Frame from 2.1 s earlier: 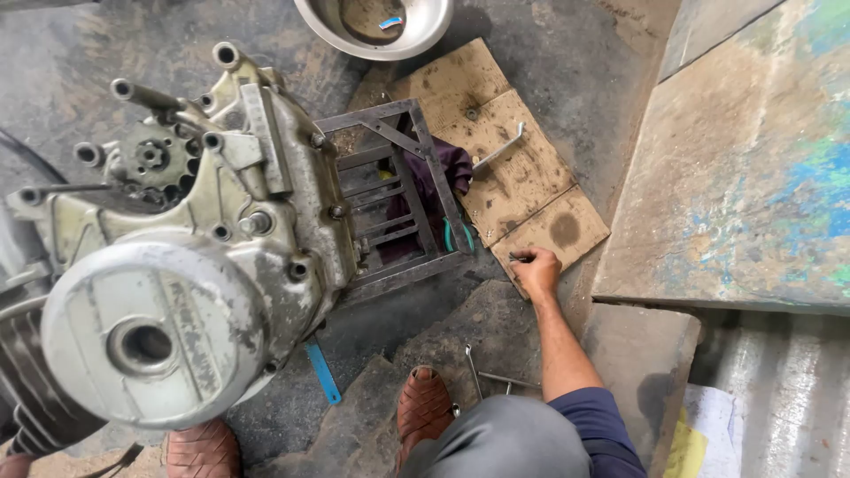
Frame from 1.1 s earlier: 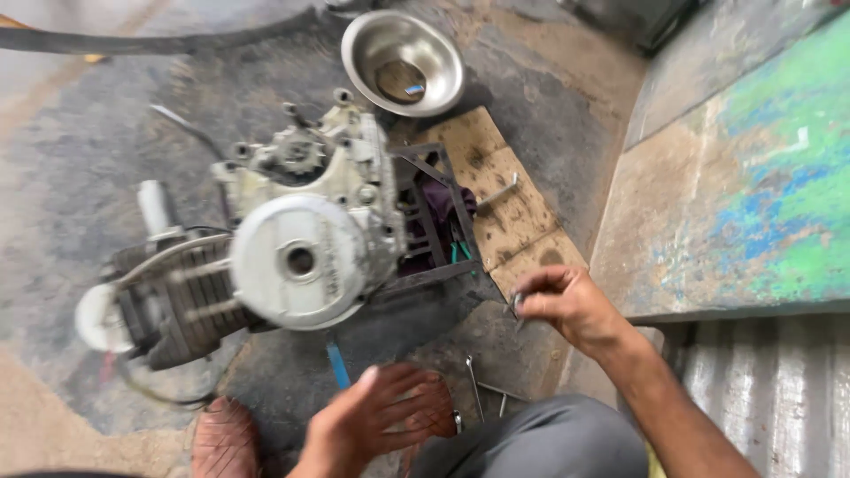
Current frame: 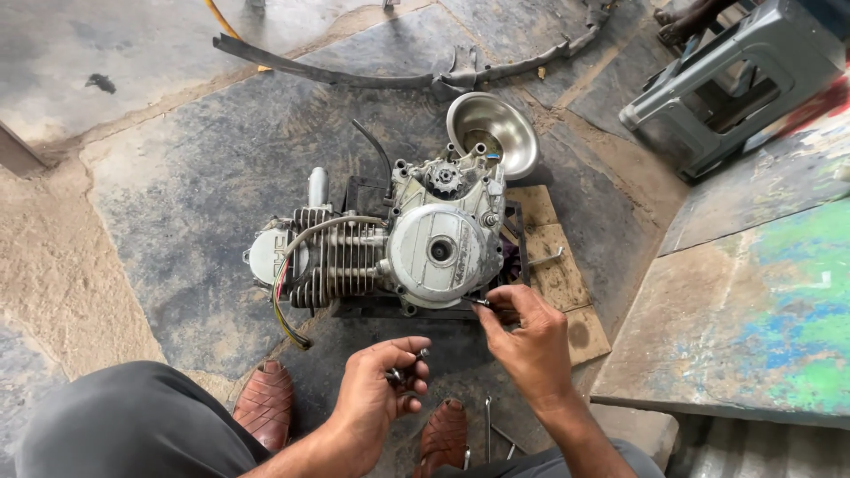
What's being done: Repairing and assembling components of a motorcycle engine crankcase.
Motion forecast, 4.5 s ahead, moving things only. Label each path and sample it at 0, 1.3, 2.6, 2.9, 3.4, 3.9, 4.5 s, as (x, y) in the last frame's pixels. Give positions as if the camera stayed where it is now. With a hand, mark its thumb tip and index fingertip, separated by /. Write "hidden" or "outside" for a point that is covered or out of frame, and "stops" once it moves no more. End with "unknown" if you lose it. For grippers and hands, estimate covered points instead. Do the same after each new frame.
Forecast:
steel flange bolt: (421, 355) (423, 367) (407, 368) (460, 317) (498, 279) (521, 257) (493, 253)
left hand: (405, 360)/(427, 347) (404, 369)/(428, 357) (377, 335)/(417, 355) (382, 336)/(413, 352) (383, 343)/(378, 339) (393, 345)/(389, 341) (391, 353)/(384, 340)
right hand: (480, 308)/(486, 298) (472, 305)/(475, 295) (423, 381)/(422, 356) (416, 382)/(412, 366) unknown

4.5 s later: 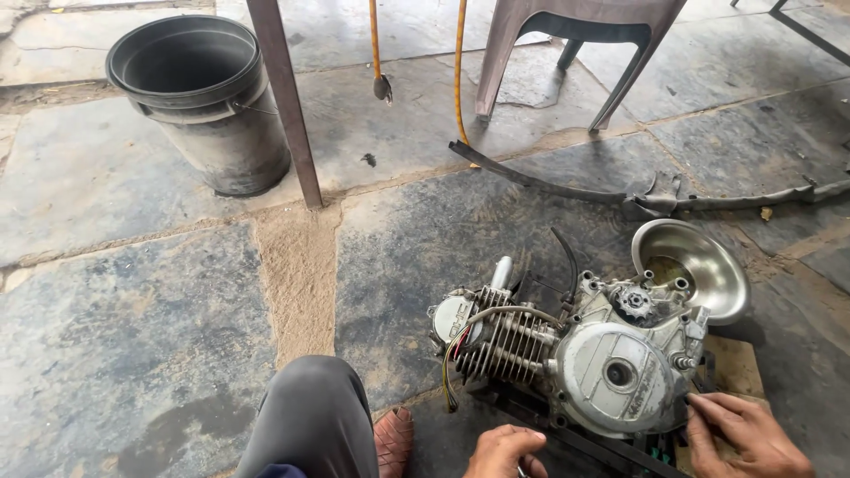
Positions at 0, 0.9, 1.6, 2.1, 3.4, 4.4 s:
steel flange bolt: (689, 397) (694, 398) (694, 403) (698, 401) (697, 401) (707, 396)
left hand: (540, 454)/(536, 436) (540, 460)/(537, 440) (541, 461)/(537, 443) (533, 453)/(535, 446) outside/(536, 451) (543, 460)/(550, 458)
right hand: (694, 411)/(701, 394) (698, 405)/(708, 396) (695, 416)/(716, 399) (690, 419)/(709, 404) (690, 409)/(709, 407) (703, 399)/(722, 419)

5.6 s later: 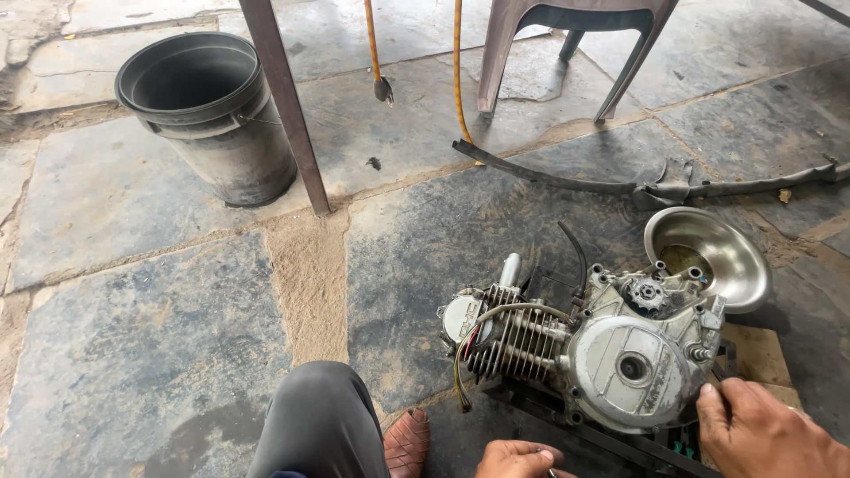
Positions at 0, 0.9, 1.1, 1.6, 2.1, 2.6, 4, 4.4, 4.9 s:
steel flange bolt: hidden (566, 452) (568, 447) (580, 392) (570, 386) (570, 385) (579, 378) stops
left hand: (542, 454)/(556, 459) (561, 427)/(555, 463) (561, 423)/(554, 455) (556, 415)/(561, 396) (567, 419)/(566, 388) (568, 413)/(569, 387) (575, 382)/(568, 375) (573, 379)/(564, 372) (572, 381)/(571, 370)
right hand: (708, 394)/(725, 415) (583, 468)/(590, 443) (577, 473)/(581, 443) (584, 416)/(591, 394) (603, 409)/(583, 382) (581, 400)/(574, 378) (658, 451)/(655, 413) stops

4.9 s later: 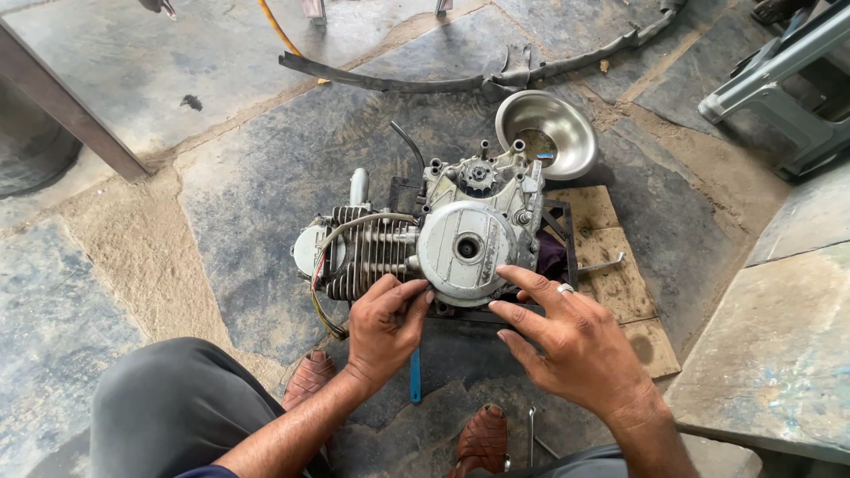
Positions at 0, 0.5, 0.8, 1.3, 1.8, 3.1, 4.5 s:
steel flange bolt: hidden hidden hidden hidden hidden (397, 381) (431, 168)
left hand: (429, 296)/(427, 286) (427, 295)/(427, 284) (430, 295)/(423, 289) (431, 294)/(424, 290) (432, 293)/(427, 288) (383, 307)/(430, 323) (433, 360)/(431, 350)
right hand: (504, 341)/(495, 309) (502, 344)/(495, 312) (503, 344)/(496, 312) (504, 345)/(498, 314) (502, 345)/(497, 316) (413, 394)/(402, 373) (435, 168)/(433, 158)

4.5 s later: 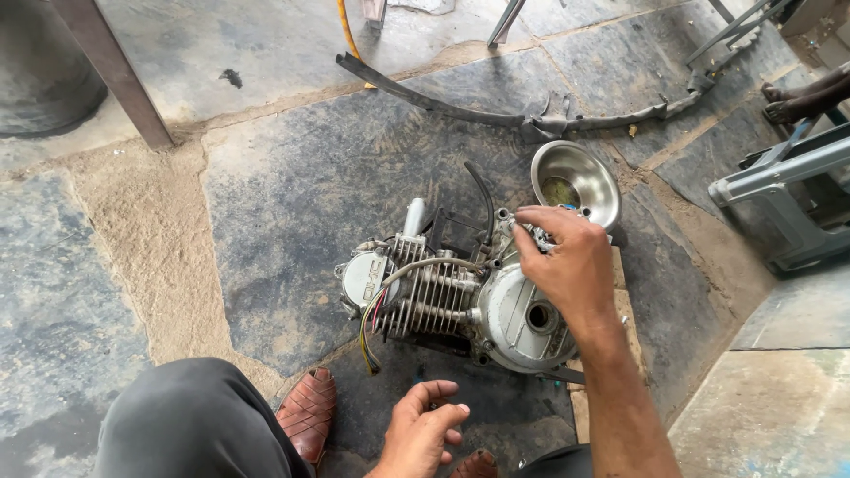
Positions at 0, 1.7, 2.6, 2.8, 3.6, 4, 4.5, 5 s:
left hand: (461, 408)/(452, 392) (439, 398)/(439, 387) (434, 392)/(434, 383) (435, 394)/(435, 383) stops
right hand: (518, 223)/(517, 213) (495, 225)/(516, 249) (498, 224)/(517, 238) (500, 231)/(525, 222) (494, 222)/(516, 247) (498, 224)/(519, 250) (504, 224)/(524, 225) (498, 224)/(519, 246)

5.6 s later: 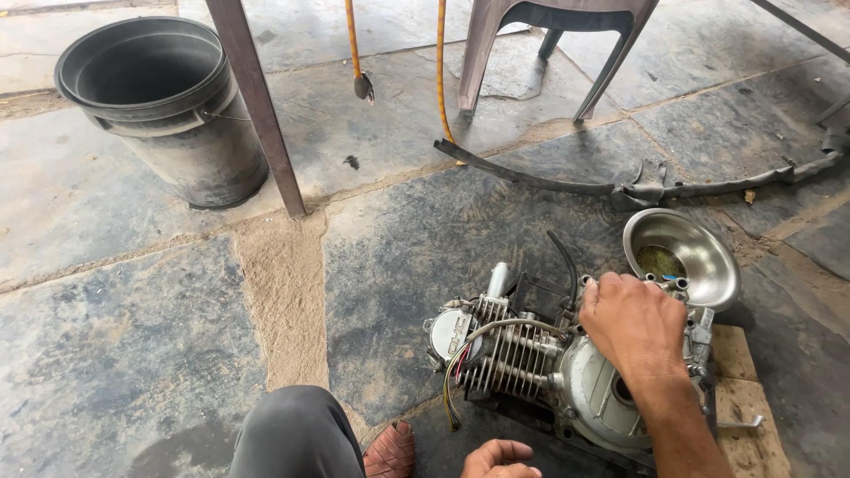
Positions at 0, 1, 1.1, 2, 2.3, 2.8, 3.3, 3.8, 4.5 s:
left hand: (522, 464)/(522, 451) (527, 468)/(524, 455) (526, 468)/(525, 454) (528, 467)/(524, 451) (527, 468)/(524, 452) (527, 467)/(523, 452) (525, 467)/(522, 455) (521, 465)/(521, 452) (506, 434)/(514, 417)
right hand: (593, 284)/(610, 306) (595, 282)/(610, 299) (592, 283)/(612, 303) (598, 291)/(610, 281) (592, 288)/(620, 290) (597, 284)/(608, 294) (596, 289)/(612, 300) (592, 293)/(611, 289) (602, 277)/(622, 292)

